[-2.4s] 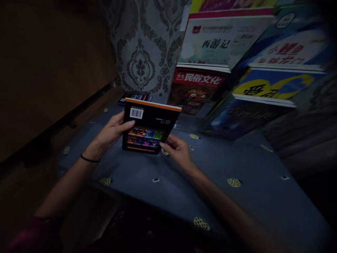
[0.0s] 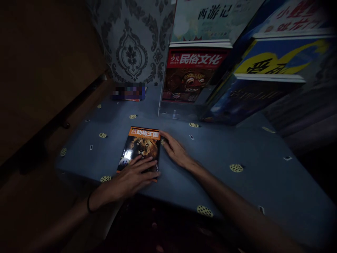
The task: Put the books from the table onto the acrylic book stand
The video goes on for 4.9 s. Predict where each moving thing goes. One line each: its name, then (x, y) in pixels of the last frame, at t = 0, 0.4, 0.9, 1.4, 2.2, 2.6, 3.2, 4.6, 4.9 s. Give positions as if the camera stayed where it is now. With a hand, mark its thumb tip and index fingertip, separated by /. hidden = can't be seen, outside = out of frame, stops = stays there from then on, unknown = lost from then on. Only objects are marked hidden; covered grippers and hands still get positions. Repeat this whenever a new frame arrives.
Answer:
orange and black book with lion cover: (141, 152) (144, 154) (146, 152) (148, 150) (148, 156) (149, 156) (148, 158) (144, 157) (144, 155)
left hand: (149, 179)/(160, 172) (136, 156)/(135, 143) (133, 141)/(134, 138) (138, 137)/(136, 128) (153, 143)/(154, 144) (145, 144)/(146, 146) (144, 156)/(144, 144) (148, 189)/(159, 180) (143, 184)/(160, 181)
right hand: (163, 142)/(157, 131) (159, 151)/(154, 140) (156, 152)/(158, 138) (158, 145)/(156, 136) (154, 157)/(154, 134) (162, 145)/(155, 140) (165, 144)/(163, 142) (171, 144)/(164, 137) (172, 145)/(164, 137)

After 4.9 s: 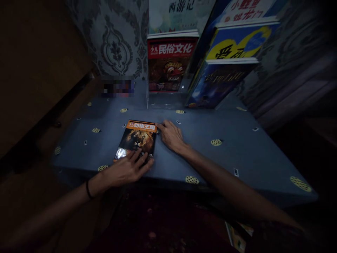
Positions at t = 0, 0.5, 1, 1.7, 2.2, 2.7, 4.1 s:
orange and black book with lion cover: (137, 142) (131, 126) (140, 141) (142, 141) (140, 142) (136, 129) (134, 125)
left hand: (138, 166)/(153, 161) (102, 107)/(105, 106) (146, 146)/(152, 136) (135, 129)/(137, 122) (143, 160)/(144, 139) (132, 137)/(137, 140) (129, 112)/(134, 120)
right hand: (162, 130)/(154, 125) (157, 118)/(160, 118) (157, 127)/(159, 128) (150, 133)/(147, 129) (155, 138)/(150, 131) (159, 122)/(152, 125) (145, 125)/(141, 129)

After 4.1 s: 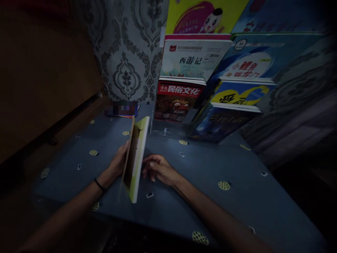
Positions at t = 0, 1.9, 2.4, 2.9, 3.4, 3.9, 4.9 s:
orange and black book with lion cover: (136, 157) (144, 164) (158, 155) (178, 106) (186, 90) (182, 92) (176, 99)
left hand: (133, 141)/(136, 149) (136, 151)/(135, 146) (145, 142)/(148, 145) (163, 100)/(164, 98) (171, 83)/(172, 78) (169, 86)/(170, 85) (161, 93)/(158, 80)
right hand: (149, 163)/(143, 163) (153, 154)/(150, 146) (173, 145)/(163, 143) (192, 112)/(184, 108) (203, 91)/(200, 82) (196, 95)/(193, 87) (190, 102)/(190, 100)

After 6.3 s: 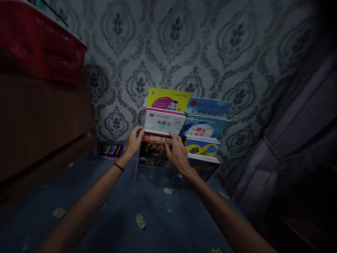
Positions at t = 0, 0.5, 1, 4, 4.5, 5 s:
left hand: (144, 130)/(145, 132) (143, 136)/(144, 130) (142, 140)/(145, 133) (109, 157)/(112, 153) (110, 160)/(110, 155) (105, 161)/(108, 158)

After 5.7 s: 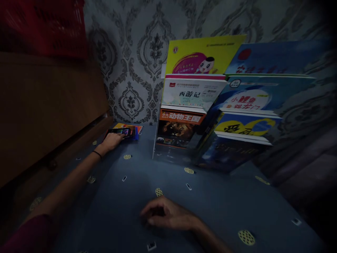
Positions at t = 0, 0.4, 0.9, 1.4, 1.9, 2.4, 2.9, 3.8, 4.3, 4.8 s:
red and black book with landmark cover: (118, 135) (117, 136) (128, 169) (134, 182) (136, 185) (134, 188) (131, 174) (128, 198) (129, 200) (129, 201)
right hand: (146, 225)/(138, 219) (149, 218)/(141, 213) (151, 207)/(143, 206) (146, 192)/(141, 182) (152, 187)/(152, 173) (147, 198)/(145, 196) (128, 194)/(121, 183) (134, 207)/(134, 185) (134, 207)/(134, 187) (138, 204)/(140, 181)

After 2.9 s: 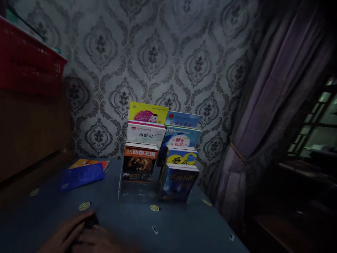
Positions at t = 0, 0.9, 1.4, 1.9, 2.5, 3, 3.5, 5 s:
red and black book with landmark cover: (84, 231) outside outside outside (91, 252) outside outside outside
left hand: (79, 224)/(93, 214) (76, 217)/(77, 214) (64, 227)/(60, 233) (76, 245)/(74, 240) (86, 252)/(86, 244) (73, 249)/(94, 236) (127, 227)/(135, 211) (166, 166)/(166, 155)
right hand: outside/(66, 252) outside/(86, 249) outside/(86, 252) outside/(96, 238) outside/(104, 232) outside/(106, 246) (167, 199)/(155, 191) (194, 156)/(190, 160)

